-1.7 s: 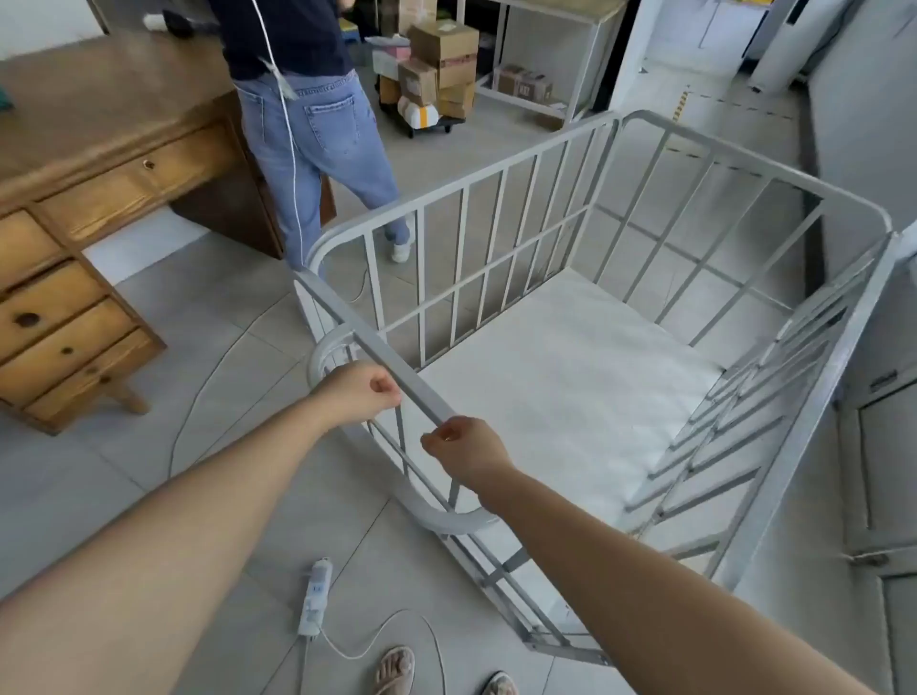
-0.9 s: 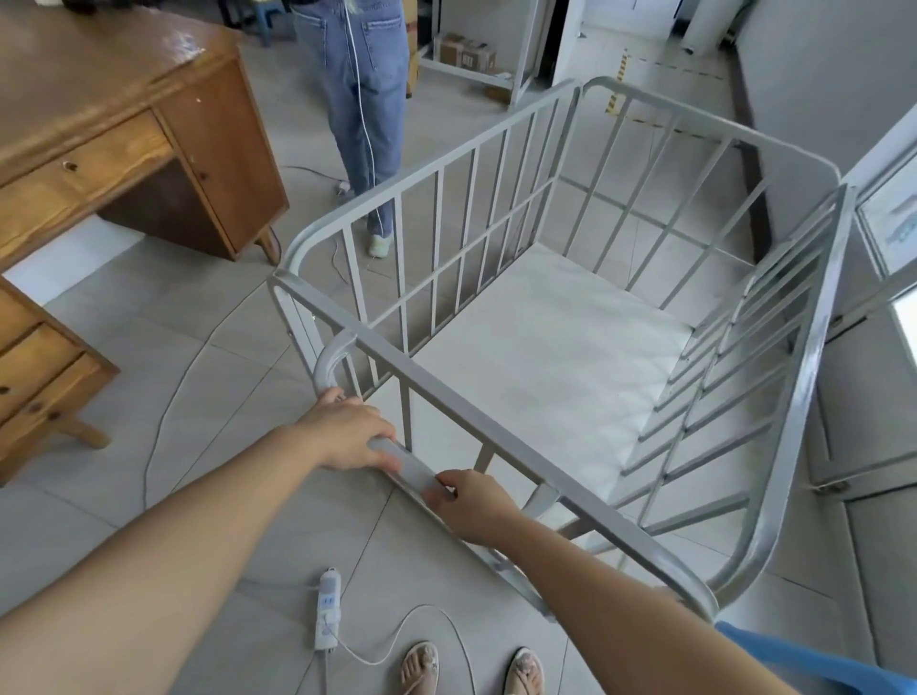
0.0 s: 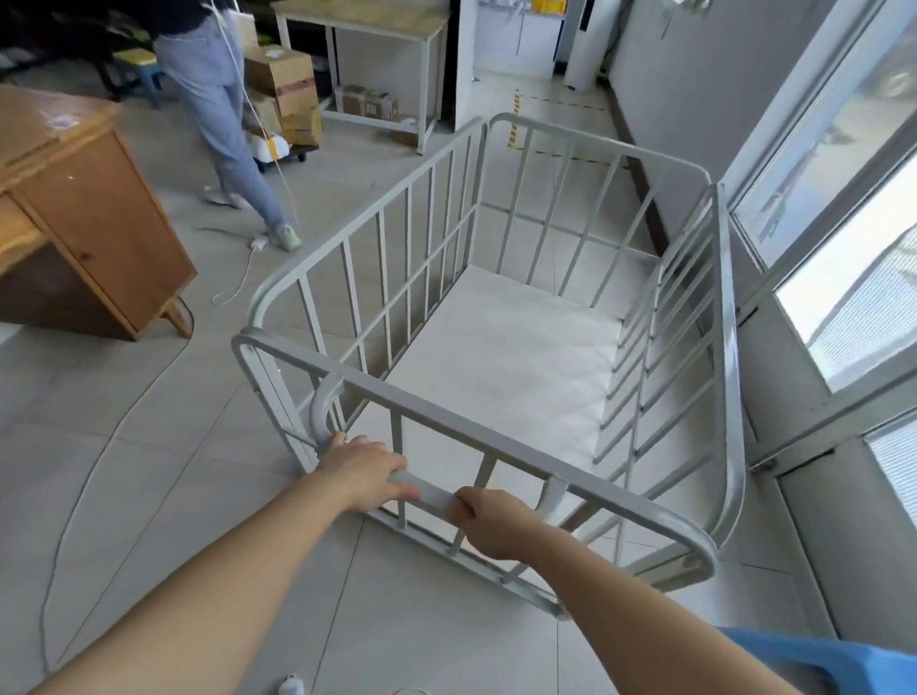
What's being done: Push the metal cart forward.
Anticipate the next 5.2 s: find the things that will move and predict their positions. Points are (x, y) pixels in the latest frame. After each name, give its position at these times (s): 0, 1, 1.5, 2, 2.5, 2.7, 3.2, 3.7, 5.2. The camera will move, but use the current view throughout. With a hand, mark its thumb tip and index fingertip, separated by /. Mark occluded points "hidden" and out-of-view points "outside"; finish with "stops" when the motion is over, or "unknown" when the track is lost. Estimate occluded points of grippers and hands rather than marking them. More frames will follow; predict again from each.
white metal cage cart: (509, 351) (568, 298) (588, 268) (584, 233) (584, 212) (587, 203) (608, 186) (619, 173) (642, 129)
left hand: (420, 487)/(399, 475) (525, 415)/(506, 413) (551, 372)/(530, 368) (556, 323)/(534, 322) (561, 287)/(541, 286) (562, 277)/(542, 277) (588, 256)/(569, 257) (614, 235)/(595, 239) (639, 178)/(622, 183)
right hand: (456, 503)/(462, 515) (565, 420)/(579, 433) (590, 378)/(601, 390) (592, 328)/(602, 343) (594, 293)/(605, 306) (595, 282)/(605, 296) (619, 260)/(626, 273) (641, 242)/(648, 253) (660, 181)/(664, 192)

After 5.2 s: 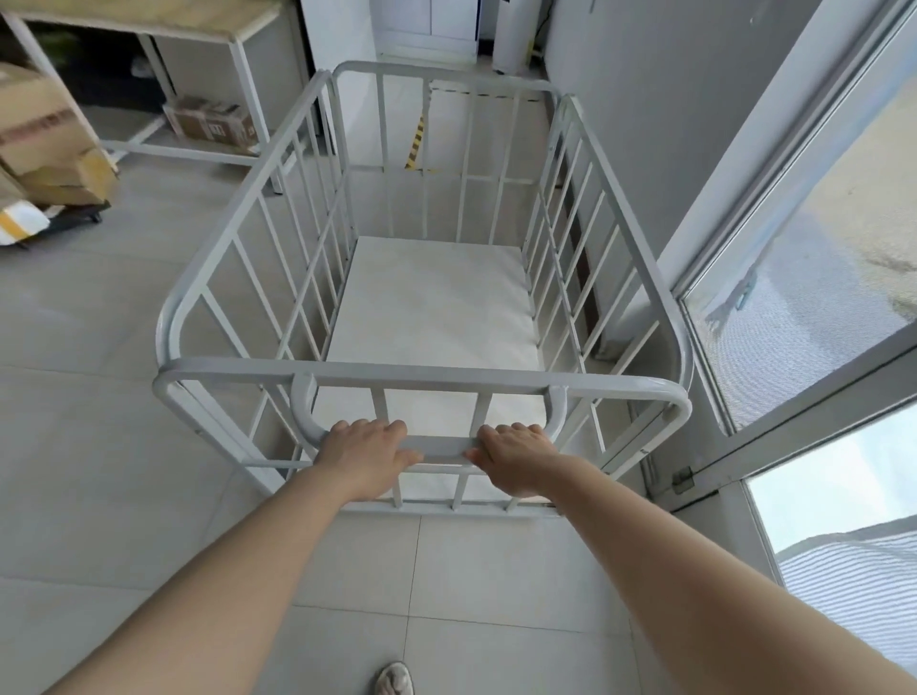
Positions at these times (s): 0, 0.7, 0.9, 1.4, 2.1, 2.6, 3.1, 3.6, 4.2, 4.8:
white metal cage cart: (433, 307) (447, 225) (445, 204) (442, 168) (407, 126) (398, 101) (392, 77) (378, 53) (372, 33) (379, 16)
left hand: (416, 447)/(391, 441) (452, 332)/(429, 336) (442, 309)/(420, 313) (421, 252)/(404, 257) (398, 201)/(384, 207) (380, 172)/(369, 178) (364, 140)/(355, 146) (356, 112)/(347, 118) (347, 84)/(340, 90) (346, 58)/(339, 61)
right hand: (467, 446)/(488, 450) (490, 330)/(507, 341) (480, 306)/(496, 318) (456, 251)/(471, 262) (428, 203)/(444, 217) (407, 171)/(423, 185) (389, 138)/(404, 153) (377, 111)/(391, 125) (365, 82)/(378, 95) (362, 59)/(373, 73)

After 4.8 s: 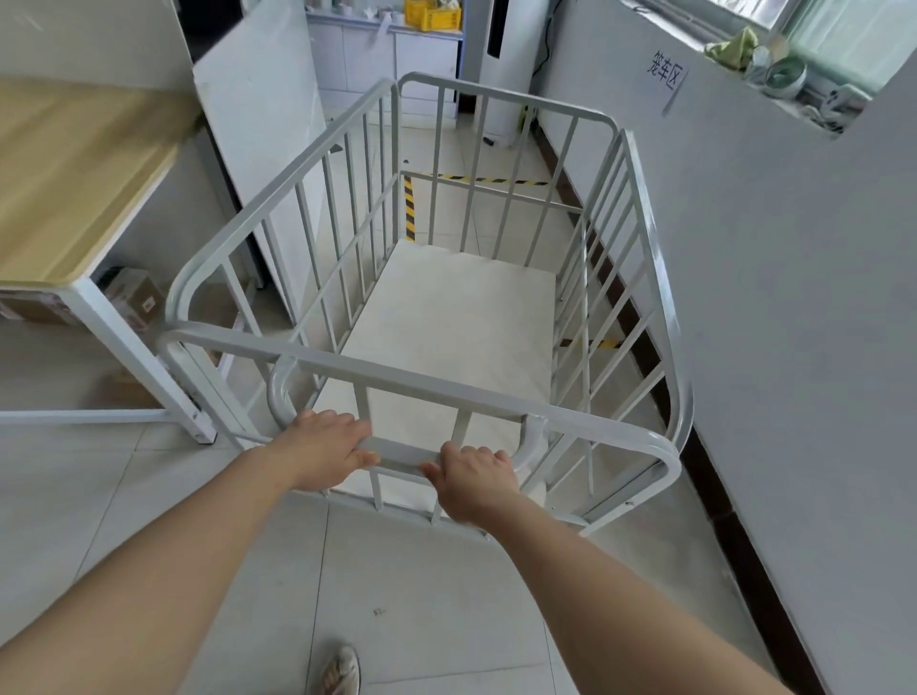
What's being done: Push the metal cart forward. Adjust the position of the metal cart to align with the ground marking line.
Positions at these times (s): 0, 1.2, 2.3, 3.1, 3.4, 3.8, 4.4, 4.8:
white metal cage cart: (451, 315) (439, 181) (477, 119) (521, 104) (530, 99) (535, 94) (531, 92) (525, 85)
left hand: (376, 448)/(355, 445) (393, 267)/(379, 269) (455, 185)/(442, 189) (512, 161)/(497, 167) (527, 156)/(513, 162) (539, 152)/(524, 158) (539, 145)/(532, 151) (505, 116)/(502, 123)
right hand: (426, 457)/(450, 466) (427, 272)/(444, 288) (481, 191)/(491, 207) (533, 165)/(540, 179) (548, 160)/(555, 168) (560, 153)/(565, 162) (560, 153)/(562, 163) (525, 121)/(526, 130)

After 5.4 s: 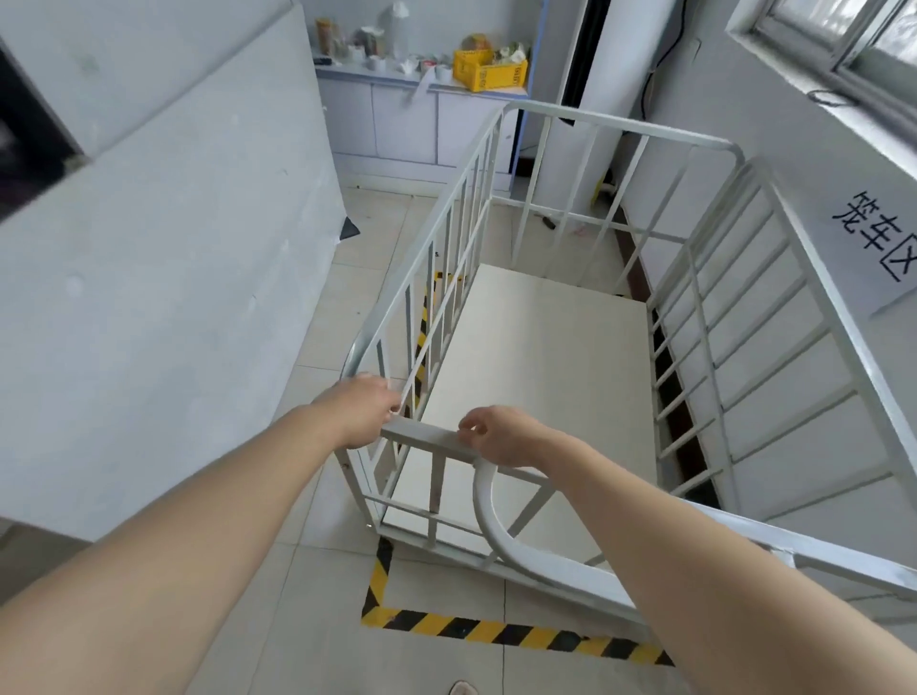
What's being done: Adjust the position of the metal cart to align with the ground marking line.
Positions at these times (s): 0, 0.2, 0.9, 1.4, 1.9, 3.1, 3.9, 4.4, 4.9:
white metal cage cart: (545, 365) (525, 353) (476, 322) (471, 300) (473, 298) (469, 318) (464, 310) (466, 316) (472, 318)
left hand: (389, 410)/(397, 406) (365, 399)/(375, 394) (363, 380)/(373, 370) (366, 385)/(375, 376) (376, 397)/(381, 388) (378, 411)/(377, 395) (377, 409)/(383, 396) (371, 413)/(372, 397) (373, 412)/(375, 398)
right hand: (460, 429)/(459, 428) (436, 425)/(436, 433) (361, 398)/(379, 437) (361, 405)/(379, 448) (370, 418)/(389, 457) (397, 411)/(401, 452) (397, 411)/(400, 446) (392, 416)/(394, 450) (393, 415)/(399, 454)

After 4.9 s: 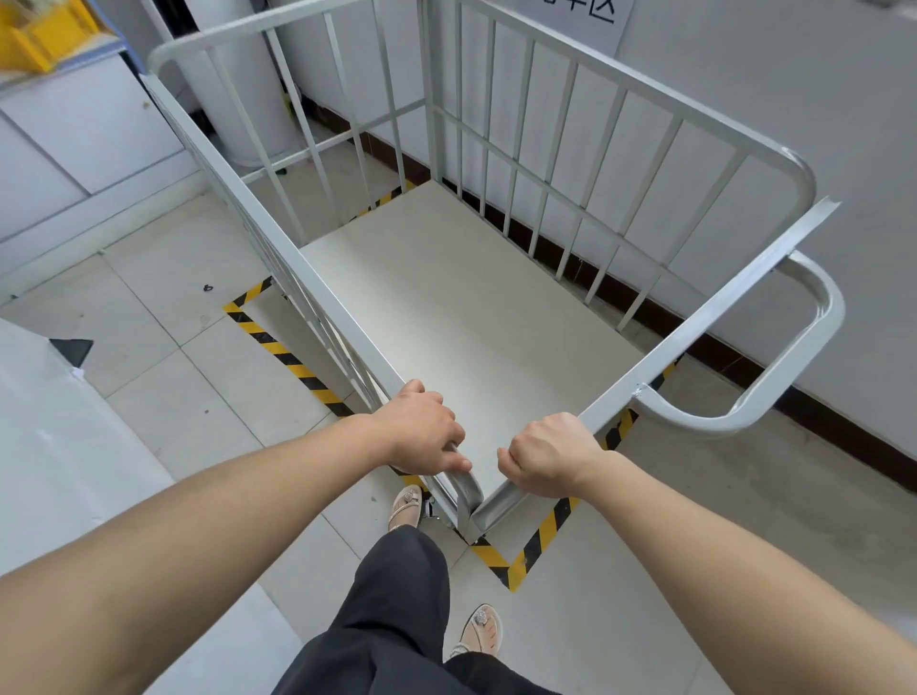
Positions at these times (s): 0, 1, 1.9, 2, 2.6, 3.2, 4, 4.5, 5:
white metal cage cart: (458, 294) (447, 280) (450, 282) (446, 282) (471, 276) (564, 279) (595, 218) (615, 213) (676, 197)
left hand: (474, 457)/(444, 447) (473, 448)/(441, 441) (474, 452)/(442, 445) (473, 453)/(441, 445) (479, 458)/(436, 451) (634, 369)/(613, 398) (728, 279)/(714, 308) (750, 269)/(710, 300) (753, 265)/(736, 296)
right hand: (495, 438)/(535, 459) (494, 432)/(540, 450) (497, 435)/(542, 455) (496, 437)/(542, 456) (531, 400)/(569, 430) (661, 349)/(665, 367) (754, 250)/(749, 268) (783, 229)/(794, 240) (781, 236)/(810, 234)

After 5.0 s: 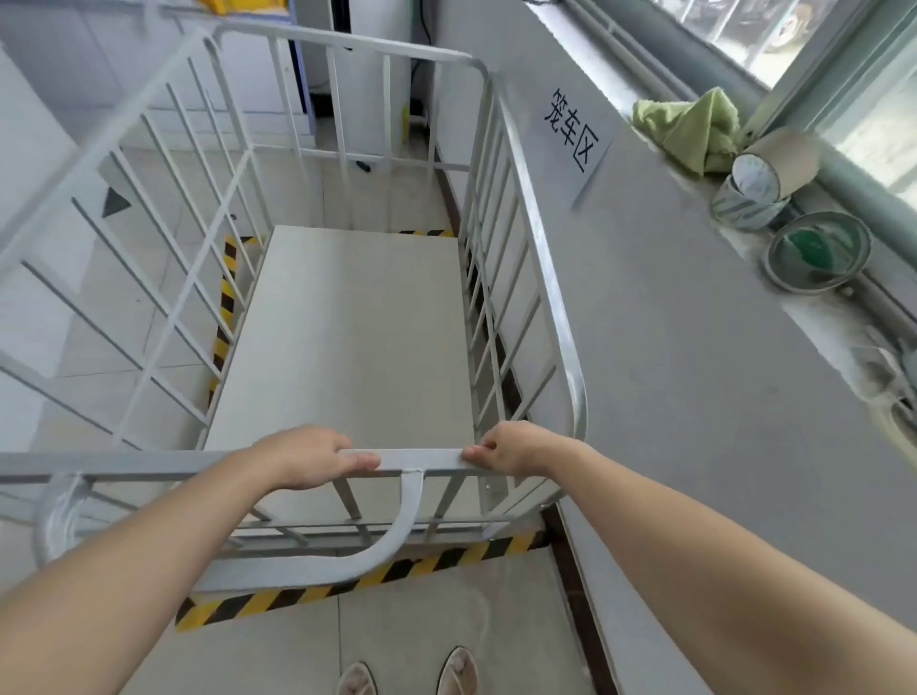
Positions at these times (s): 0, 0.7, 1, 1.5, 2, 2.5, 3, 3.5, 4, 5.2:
white metal cage cart: (337, 330) (306, 315) (311, 306) (370, 302) (360, 301) (362, 301) (367, 296) (368, 301) (362, 305) (331, 315)
left hand: (382, 455)/(351, 475) (264, 422)/(249, 424) (335, 418)/(310, 442) (363, 420)/(322, 444) (423, 429)/(378, 440) (415, 430)/(378, 441) (417, 429)/(383, 442) (416, 433)/(380, 449) (411, 437)/(374, 456) (279, 430)/(261, 408)
right hand: (459, 450)/(491, 471) (348, 431)/(387, 453) (372, 421)/(399, 436) (461, 404)/(454, 380) (460, 405)/(458, 385) (461, 405)/(459, 385) (463, 405)/(459, 383) (463, 406)/(460, 385) (460, 409)/(457, 387) (388, 438)/(393, 424)

